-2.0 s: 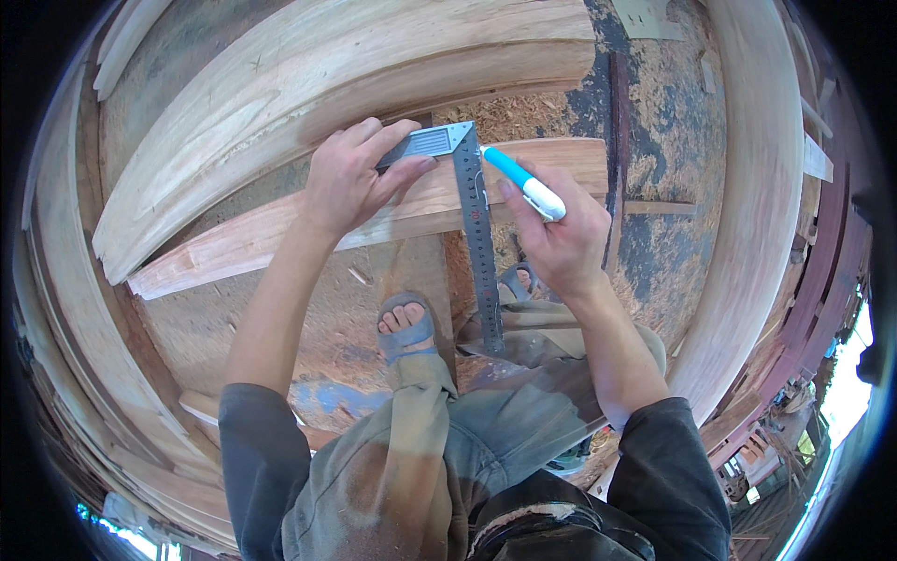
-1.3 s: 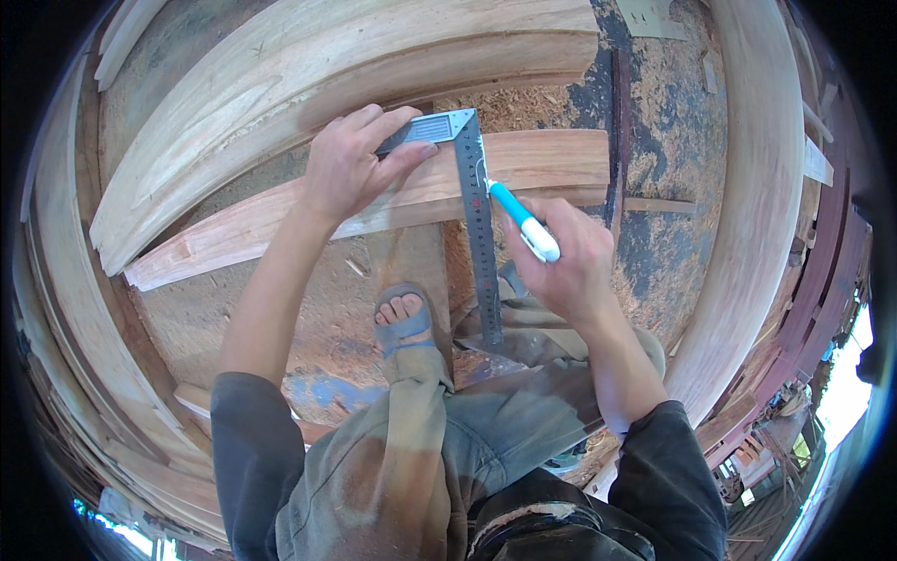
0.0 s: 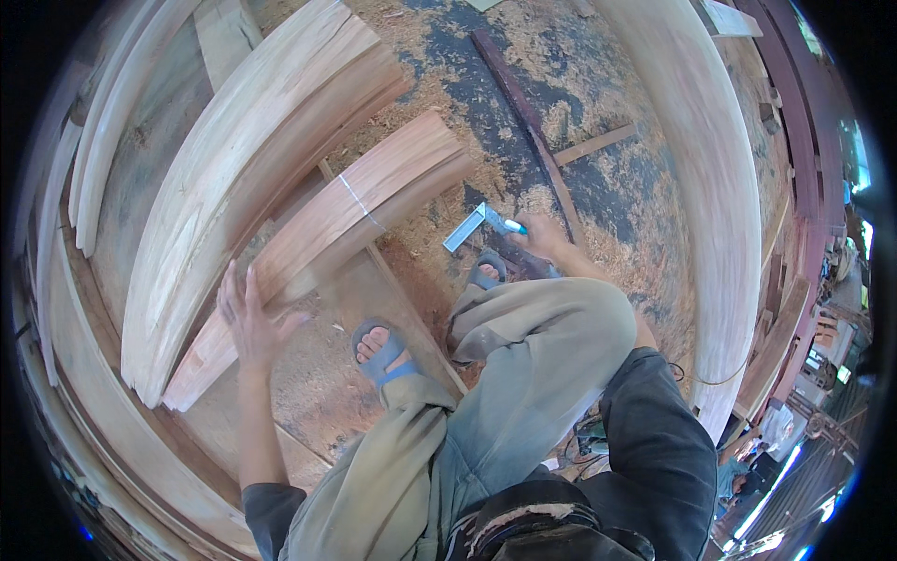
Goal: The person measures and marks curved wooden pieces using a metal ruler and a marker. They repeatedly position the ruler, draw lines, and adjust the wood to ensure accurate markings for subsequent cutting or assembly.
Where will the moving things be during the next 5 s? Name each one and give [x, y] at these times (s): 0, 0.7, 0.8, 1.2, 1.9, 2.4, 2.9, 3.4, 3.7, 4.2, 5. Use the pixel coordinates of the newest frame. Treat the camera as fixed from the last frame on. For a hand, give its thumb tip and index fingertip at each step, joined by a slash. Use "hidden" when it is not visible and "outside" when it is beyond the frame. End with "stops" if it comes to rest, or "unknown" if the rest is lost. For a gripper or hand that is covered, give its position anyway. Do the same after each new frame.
metal try square: [499, 223] [489, 267] stops
blue and white marker pen: [516, 227] [589, 221] [593, 218] [634, 188] [483, 234] [495, 205] [480, 214] [485, 216] [487, 217] [494, 215] [502, 203]
curved reddish wooden beam: [315, 236] [318, 286] [318, 287] [289, 303] [343, 302] stops
dark wooden T-shaped template: [549, 163] [549, 163] [549, 163] [563, 90] [326, 282] [321, 313] [296, 309] [290, 310] [285, 311] stops
left hand: [305, 311]/[251, 265] [325, 328]/[296, 279] [329, 324]/[302, 272] [330, 303]/[274, 267] [323, 306]/[289, 301] [314, 334]/[295, 324] [280, 332]/[268, 320] [280, 336]/[263, 321] [280, 337]/[266, 318] [283, 335]/[267, 316] [286, 333]/[270, 310]
right hand: [513, 236]/[517, 222] [571, 235]/[582, 229] [569, 228]/[579, 223] [618, 191]/[631, 182] [479, 223]/[491, 207] [502, 207]/[485, 186] [485, 204]/[465, 186] [482, 196]/[482, 193] [483, 196]/[485, 194] [491, 194]/[490, 191] [502, 190]/[470, 173]

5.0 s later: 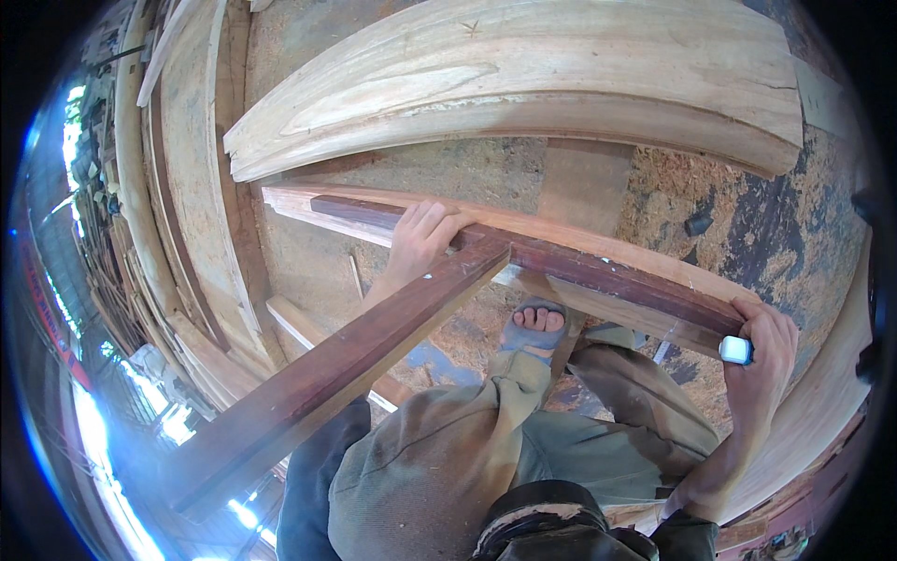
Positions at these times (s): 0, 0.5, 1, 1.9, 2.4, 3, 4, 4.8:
blue and white marker pen: [736, 351] [732, 351] [724, 352] [679, 346] [674, 345] [676, 344] [412, 274] hidden
dark wooden T-shaped template: [498, 245] [496, 245] [503, 244] [494, 223] [494, 220] [495, 218] [519, 224] [516, 225]
left hand: [467, 247]/[470, 216] [470, 242]/[468, 217] [464, 241]/[458, 214] [466, 235]/[470, 207] [460, 224]/[469, 204] [464, 222]/[471, 204] [472, 221]/[481, 197] [469, 218]/[478, 201]
right hand: [743, 337]/[742, 307] [737, 334]/[740, 319] [732, 331]/[745, 338] [680, 352]/[688, 339] [677, 350]/[679, 340] [678, 349]/[681, 341] [411, 257]/[402, 240] [371, 260]/[362, 241]

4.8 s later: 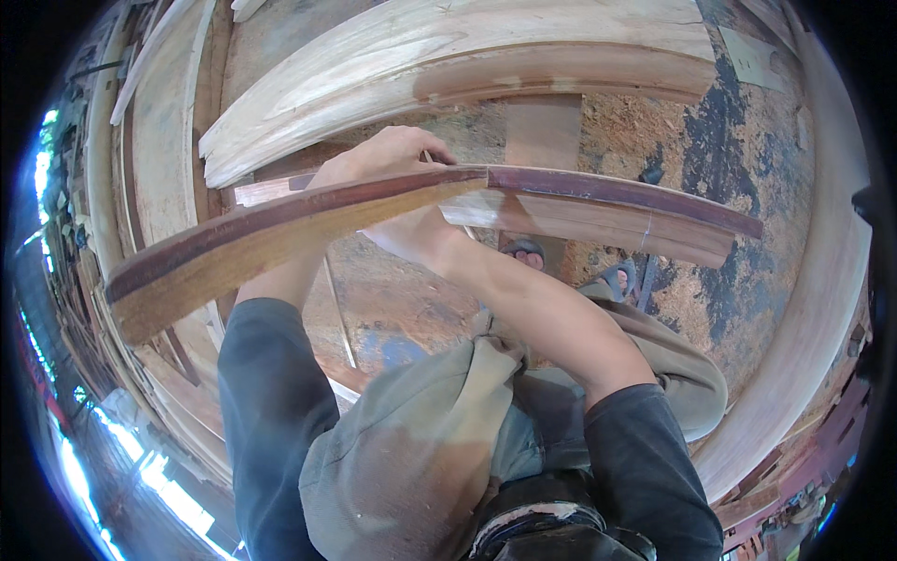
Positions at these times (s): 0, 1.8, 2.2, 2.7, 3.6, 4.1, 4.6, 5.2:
blue and white marker pen: hidden [727, 241] [725, 245] [732, 245] [728, 245] [723, 241] [755, 260] [647, 269]
dark wooden T-shaped template: [485, 178] [481, 199] [481, 200] [487, 210] [476, 206] [486, 197] [468, 207] [472, 193]
left hand: [442, 173]/[449, 162] [433, 213]/[434, 189] [431, 217]/[433, 192] [466, 225]/[468, 192] [461, 225]/[469, 196] [452, 214]/[458, 191] [459, 212]/[459, 187] [466, 200]/[462, 178]
right hand: [352, 213]/[343, 196] [703, 266]/[716, 226] [703, 271]/[710, 235] [707, 264]/[716, 231] [708, 272]/[715, 230] [705, 265]/[710, 231] [707, 259]/[732, 232] [654, 275]/[650, 248]

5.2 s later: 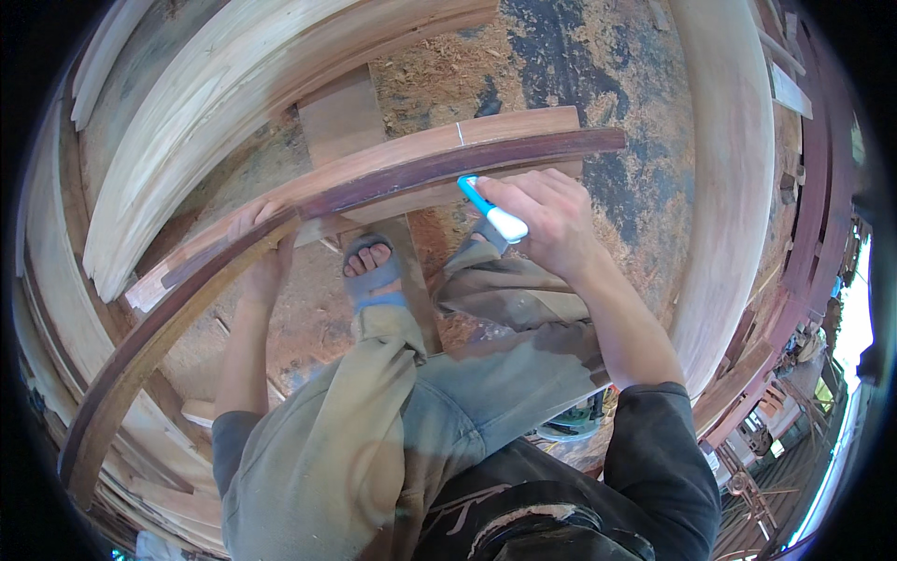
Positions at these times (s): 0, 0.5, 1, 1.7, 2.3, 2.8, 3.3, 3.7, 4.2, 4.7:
metal try square: [529, 234] [529, 234] [529, 234] [529, 234] [533, 242] [584, 220] [702, 169] [634, 132] [531, 178] [316, 200]
blue and white marker pen: [491, 210] [531, 202] [495, 212] [653, 146] [524, 198] [589, 189] [707, 180] [654, 168] [404, 230] [526, 150]
dark wooden T-shaped template: [297, 212] [294, 209] [291, 210] [205, 166] [206, 75] stops
left hand: [295, 221]/[280, 202] [292, 221]/[278, 200] [289, 222]/[275, 201] [214, 172]/[189, 162] [221, 90]/[188, 91] [214, 95]/[185, 77] [289, 221]/[292, 194] [262, 236]/[271, 173] [385, 247]/[393, 174] [290, 227]/[280, 191]
right hand: [506, 213]/[482, 188] [526, 205]/[522, 179] [501, 218]/[493, 184] [634, 141]/[635, 139] [515, 208]/[528, 198] [541, 175]/[557, 163] [668, 155]/[682, 157] [613, 156]/[637, 136] [432, 211]/[422, 192] [497, 164]/[511, 114]

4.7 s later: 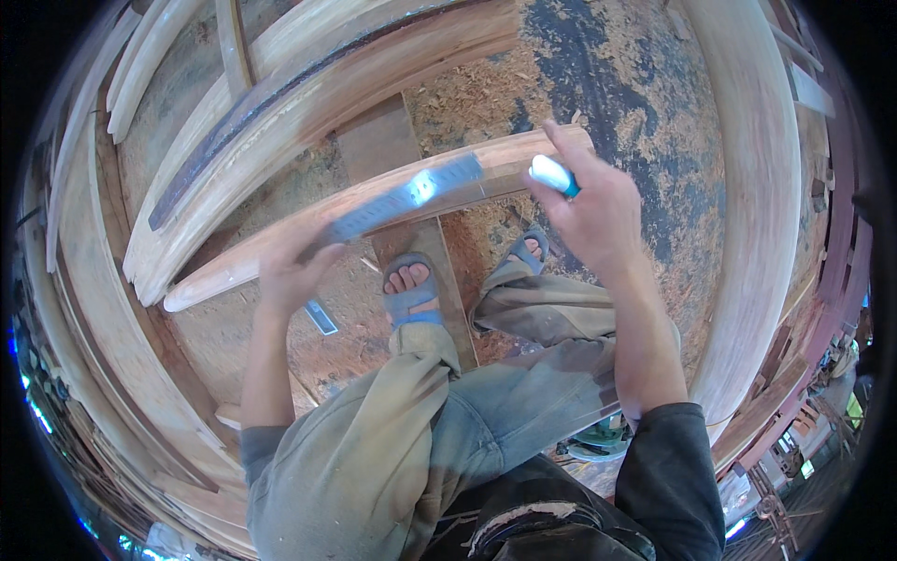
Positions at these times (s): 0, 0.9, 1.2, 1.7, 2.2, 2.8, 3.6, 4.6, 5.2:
metal try square: [357, 222] [376, 216] [380, 218] [378, 222] [379, 215] [382, 214] [286, 188] [296, 191] [295, 190]
blue and white marker pen: [554, 175] [574, 214] [630, 192] [594, 179] [565, 174] [556, 176] [562, 184] [537, 199] [580, 164]
curved reddish wooden beam: [364, 206] [364, 206] [364, 206] [364, 206] [364, 206] [364, 206] [364, 206] [386, 206] [377, 205]
left hand: [333, 246]/[322, 213] [352, 245]/[344, 212] [363, 246]/[359, 212] [359, 246]/[359, 211] [355, 243]/[354, 205] [356, 242]/[355, 204] [298, 221]/[290, 213] [289, 206]/[318, 200] [300, 209]/[303, 222]
right hand: [526, 189]/[538, 140] [542, 215]/[545, 183] [625, 163]/[595, 160] [554, 170]/[558, 163] [533, 171]/[541, 165] [523, 175]/[537, 173] [527, 184]/[539, 183] [509, 206]/[515, 192] [548, 156]/[550, 149]

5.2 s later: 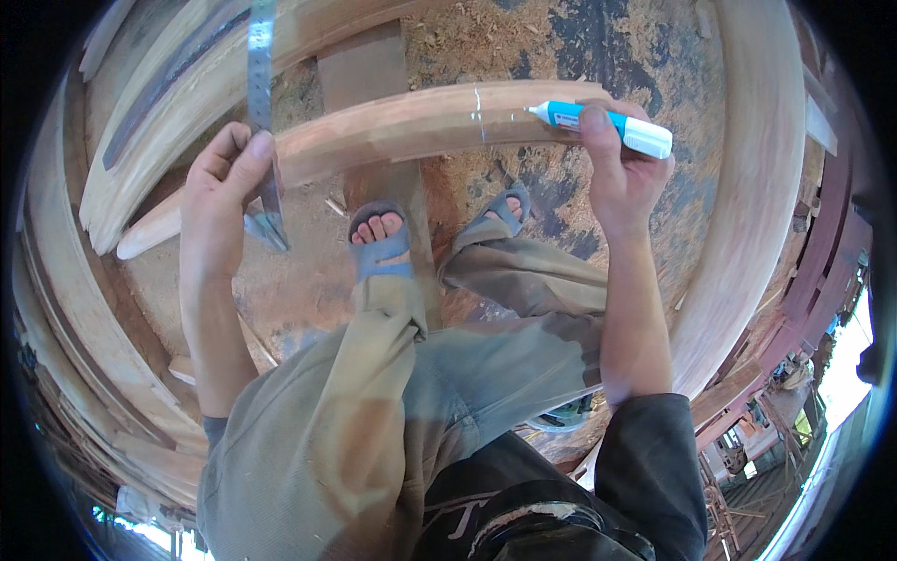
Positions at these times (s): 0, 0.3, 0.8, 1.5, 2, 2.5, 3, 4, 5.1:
metal try square: [261, 119] [322, 130] [294, 108] [459, 116] [511, 168] [504, 181] [505, 184] [500, 180] [487, 155]
blue and white marker pen: [603, 126] [556, 77] [543, 80] [582, 132] [590, 196] [670, 93] [535, 58] [556, 95] [580, 99]
curved reddish wooden beam: [357, 135] [364, 122] [361, 117] [373, 112] stops
left hand: [262, 137]/[265, 153] [309, 161]/[315, 139] [283, 121]/[291, 121] [482, 131]/[486, 146] [492, 165]/[461, 70] [490, 175]/[459, 84] [488, 182]/[464, 87] [484, 193]/[462, 84] [479, 183]/[460, 69]
right hand: [570, 110]/[569, 104] [520, 74]/[533, 76] [504, 76]/[522, 81] [542, 134]/[555, 130] [539, 223]/[561, 204] [646, 68]/[630, 76] [501, 67]/[526, 74] [517, 103]/[536, 98] [542, 106]/[550, 90]

